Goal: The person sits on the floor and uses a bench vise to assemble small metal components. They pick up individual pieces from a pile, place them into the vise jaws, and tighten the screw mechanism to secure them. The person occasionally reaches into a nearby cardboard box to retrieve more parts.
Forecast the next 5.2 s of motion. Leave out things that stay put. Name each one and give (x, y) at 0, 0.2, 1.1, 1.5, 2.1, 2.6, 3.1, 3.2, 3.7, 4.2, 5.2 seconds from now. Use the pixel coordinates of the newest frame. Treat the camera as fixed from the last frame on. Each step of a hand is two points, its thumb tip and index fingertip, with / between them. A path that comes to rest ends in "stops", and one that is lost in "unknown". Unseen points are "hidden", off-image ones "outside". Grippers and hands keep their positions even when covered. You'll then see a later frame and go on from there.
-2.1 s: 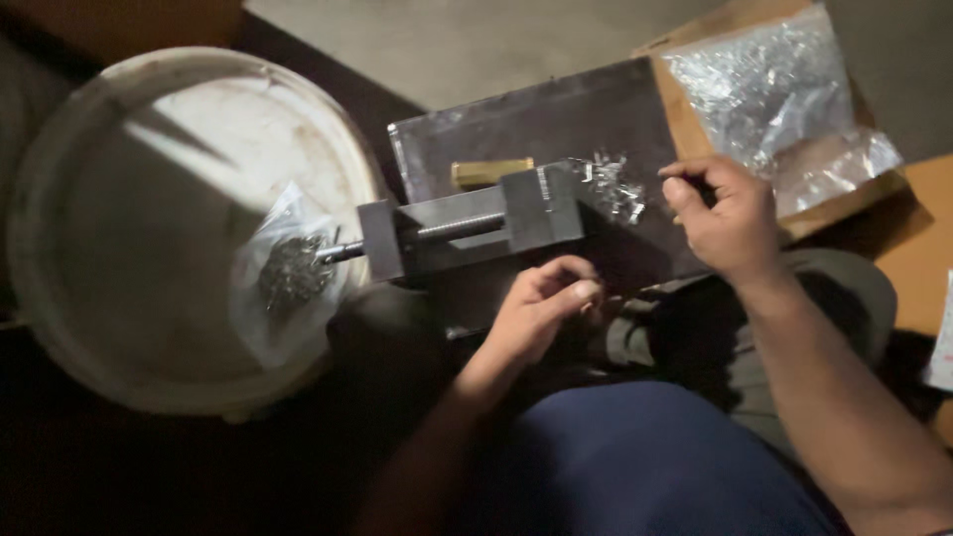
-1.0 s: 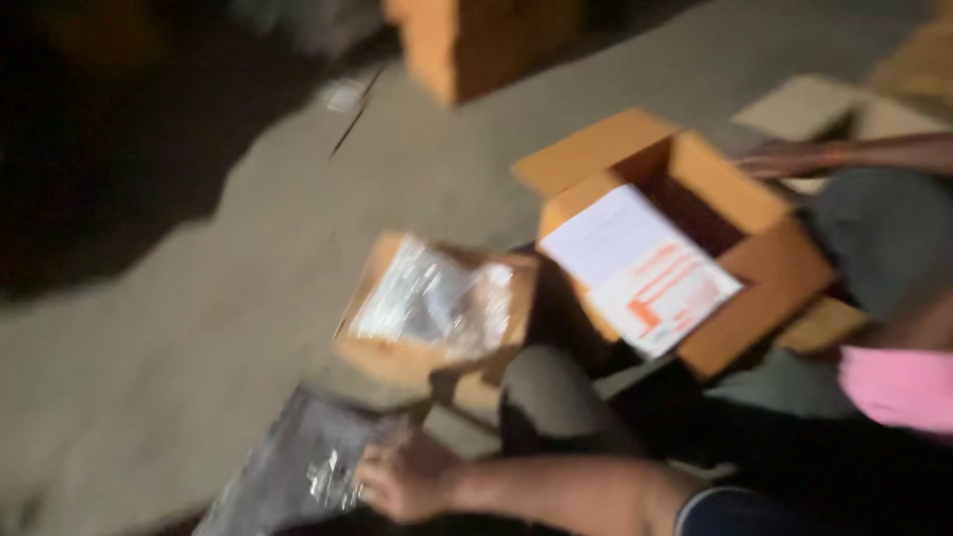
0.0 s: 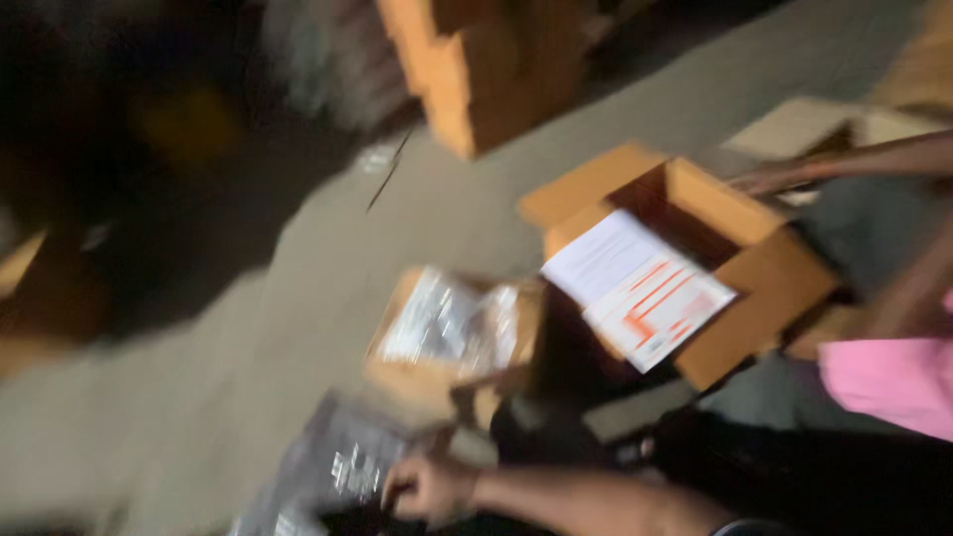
small metal pin: hidden (400, 521) (374, 500) (310, 524) (314, 534) (314, 534) (314, 534) (314, 534) (314, 534) (314, 534) hidden
left hand: (386, 484)/(385, 486) outside (395, 529)/(393, 514) outside/(386, 511) outside outside outside outside (409, 517)/(404, 517) (404, 505)/(397, 504) (380, 493)/(396, 476)
right hand: (381, 506)/(374, 499) (397, 526)/(381, 513) (372, 498)/(372, 489) (304, 527)/(298, 519) (397, 446)/(393, 441) (389, 470)/(385, 463) (368, 482)/(358, 478) (370, 479)/(364, 476) (385, 452)/(381, 448) (384, 474)/(383, 472) (397, 488)/(384, 482)

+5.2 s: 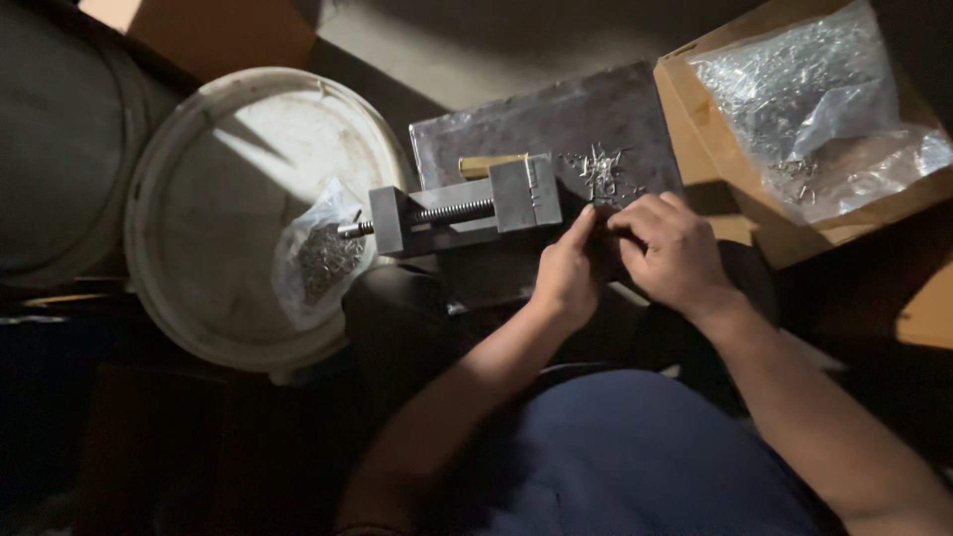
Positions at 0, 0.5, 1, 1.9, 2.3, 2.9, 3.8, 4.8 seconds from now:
handful of small metal pins: hidden hidden (597, 260) (523, 268) (490, 254) (506, 262) hidden (508, 263)
small metal pin: hidden hidden (616, 216) (548, 208) (527, 192) hidden hidden hidden
small metal pin: hidden hidden hidden hidden hidden (492, 256) (526, 255) (526, 189)
left hand: (584, 215)/(607, 216) (597, 211)/(623, 221) (594, 226)/(605, 248) (511, 227)/(532, 249) (441, 231)/(496, 222) (438, 248)/(512, 224) (516, 254)/(530, 264) (455, 236)/(518, 236)
right hand: (618, 238)/(616, 224) (619, 237)/(623, 224) (631, 221)/(635, 206) (553, 207)/(558, 198) (535, 194)/(534, 183) (507, 262)/(501, 245) (530, 267)/(532, 252) (535, 192)/(532, 179)

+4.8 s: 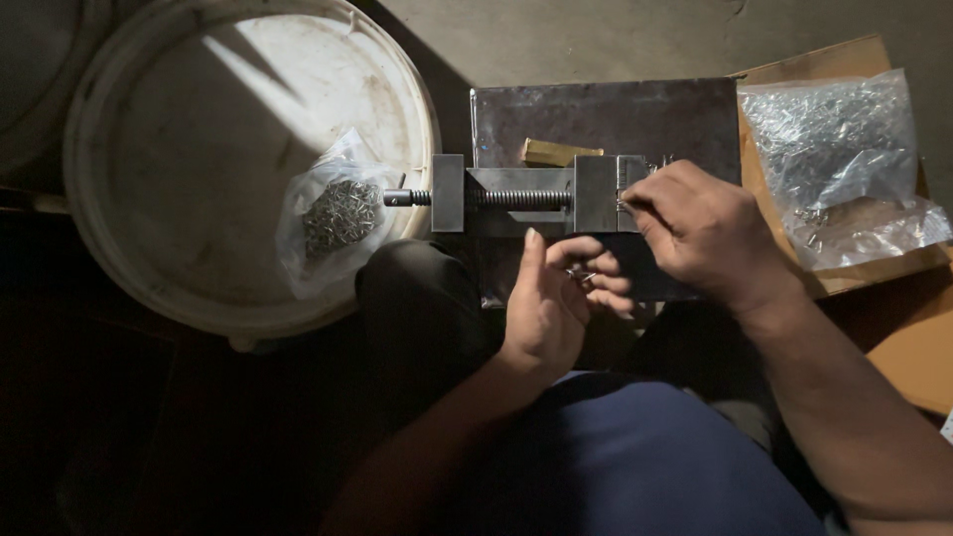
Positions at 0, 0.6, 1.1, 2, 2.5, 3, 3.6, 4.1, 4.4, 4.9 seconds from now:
handful of small metal pins: (581, 275) (583, 285) (588, 285) hidden hidden hidden hidden hidden (543, 255) (556, 260)
small metal pin: hidden hidden (602, 289) (610, 270) (614, 267) (612, 275) (610, 282) (618, 198) (619, 198) hidden
left hand: (524, 235)/(598, 250) (507, 239)/(606, 242) (533, 237)/(604, 247) (597, 265)/(604, 285) (601, 264)/(607, 291) (599, 268)/(609, 289) (597, 272)/(594, 299) (508, 220)/(552, 226) (507, 222)/(553, 227) (460, 240)/(559, 209)
right hand: (631, 208)/(633, 194) (603, 302)/(604, 283) (613, 291)/(621, 280) (616, 280)/(618, 273) (618, 278)/(620, 276) (620, 286)/(624, 279) (628, 294)/(626, 274) (629, 204)/(634, 193) (626, 209)/(630, 192) (581, 293)/(583, 273)

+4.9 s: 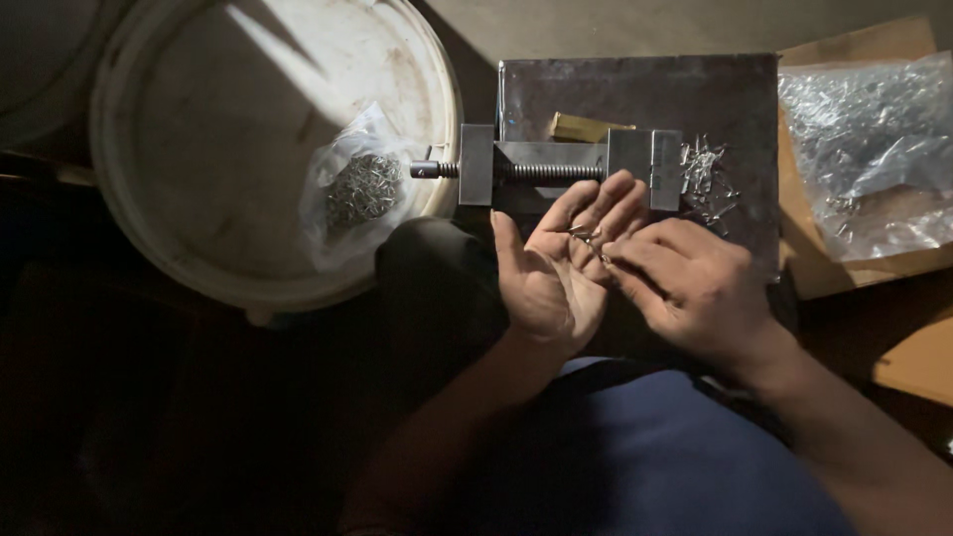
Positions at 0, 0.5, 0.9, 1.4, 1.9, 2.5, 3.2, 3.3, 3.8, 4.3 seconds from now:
handful of small metal pins: (585, 237) (599, 244) (595, 253) (590, 251) (586, 249) (593, 248) (594, 268) (595, 266) (599, 256) (596, 254)
small metal pin: (602, 255) (612, 262) (631, 255) (626, 248) (659, 188) hidden hidden hidden hidden hidden
small metal pin: hidden hidden hidden hidden hidden hidden (608, 265) (619, 263) (654, 188) (650, 188)
left hand: (487, 214)/(591, 184) (505, 215)/(612, 191) (565, 216)/(605, 216) (614, 235)/(619, 257) (544, 211)/(602, 221) (515, 215)/(614, 211) (556, 231)/(617, 232) (595, 227)/(623, 237) (585, 221)/(613, 227) (580, 219)/(613, 227)
right hand: (612, 271)/(615, 250) (619, 275)/(627, 257) (648, 265)/(647, 267) (640, 259)/(641, 247) (671, 189)/(678, 181) (664, 192)/(669, 170) (618, 276)/(630, 262) (628, 268)/(640, 256) (665, 186)/(674, 177) (657, 194)/(669, 182)

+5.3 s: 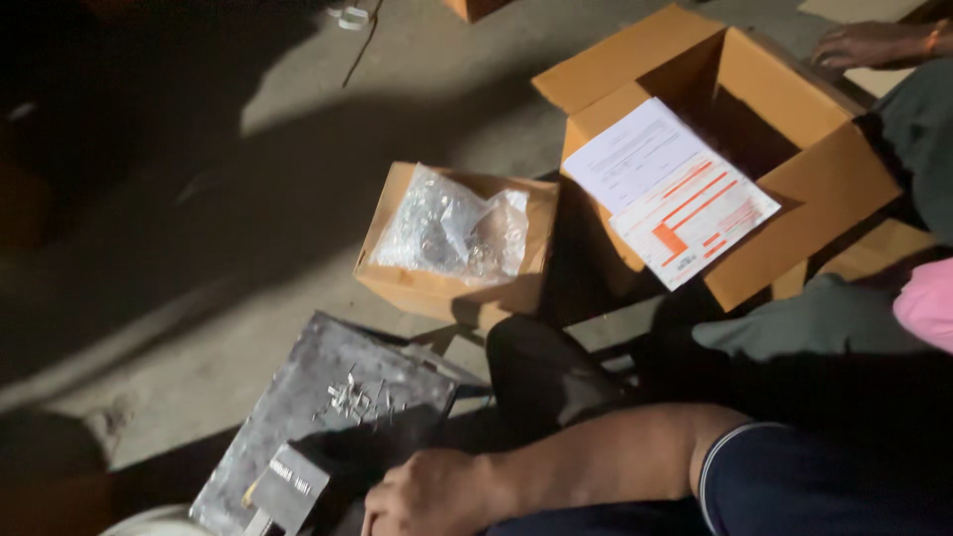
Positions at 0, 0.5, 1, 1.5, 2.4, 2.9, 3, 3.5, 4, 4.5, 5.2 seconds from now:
left hand: outside/(352, 480) (342, 531)/(381, 475) (482, 438)/(433, 410) (358, 531)/(393, 507) outside/(176, 506) (398, 456)/(410, 473) (419, 464)/(426, 484) (453, 492)/(454, 477) (471, 482)/(467, 490) outside (441, 475)/(444, 454)
right hand: outside/(383, 531) (420, 502)/(391, 506) (431, 419)/(396, 411) (409, 303)/(394, 334) (352, 412)/(349, 404) (354, 417)/(351, 410) (352, 423)/(351, 417) (367, 393)/(345, 393) (377, 376)/(369, 365) (399, 387)/(400, 376) (425, 377)/(428, 378)

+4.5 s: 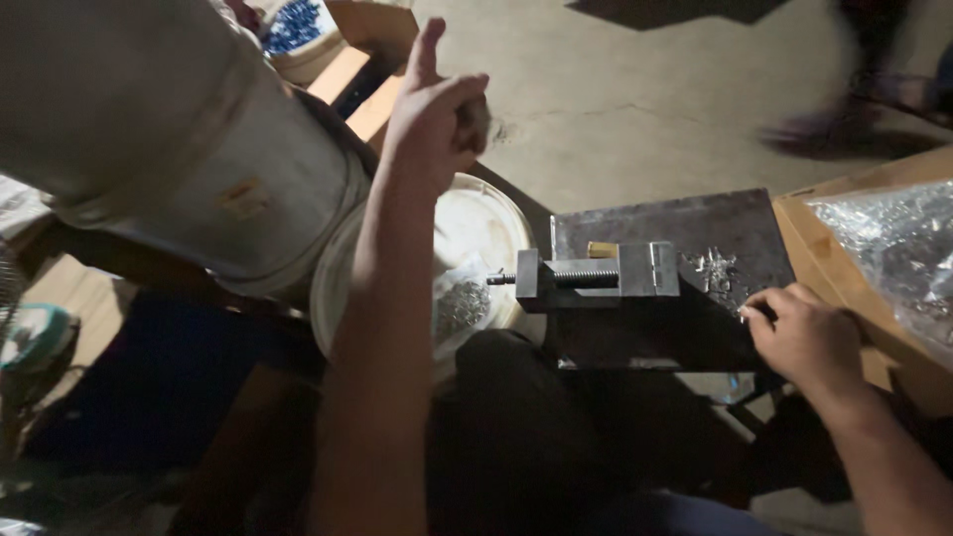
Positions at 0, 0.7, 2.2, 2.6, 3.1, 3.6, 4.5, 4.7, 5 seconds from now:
small metal pin: (742, 314) (746, 322) (650, 286) stops
small metal pin: hidden hidden hidden hidden hidden hidden (714, 358) (696, 367) (689, 363)
left hand: (476, 78)/(438, 20) (695, 399)/(708, 390) (700, 403)/(697, 417) (706, 403)/(704, 412) (706, 405)/(705, 415) (704, 421)/(697, 426) (690, 389)/(698, 404) (688, 375)/(699, 392) (681, 369)/(686, 390)
right hand: (744, 310)/(753, 305) (756, 331)/(751, 334) (662, 287)/(669, 281) (653, 281)/(660, 276) (680, 278)/(679, 268) (758, 319)/(761, 310) (722, 351)/(732, 347) (700, 371)/(705, 366) (701, 373)/(702, 365)

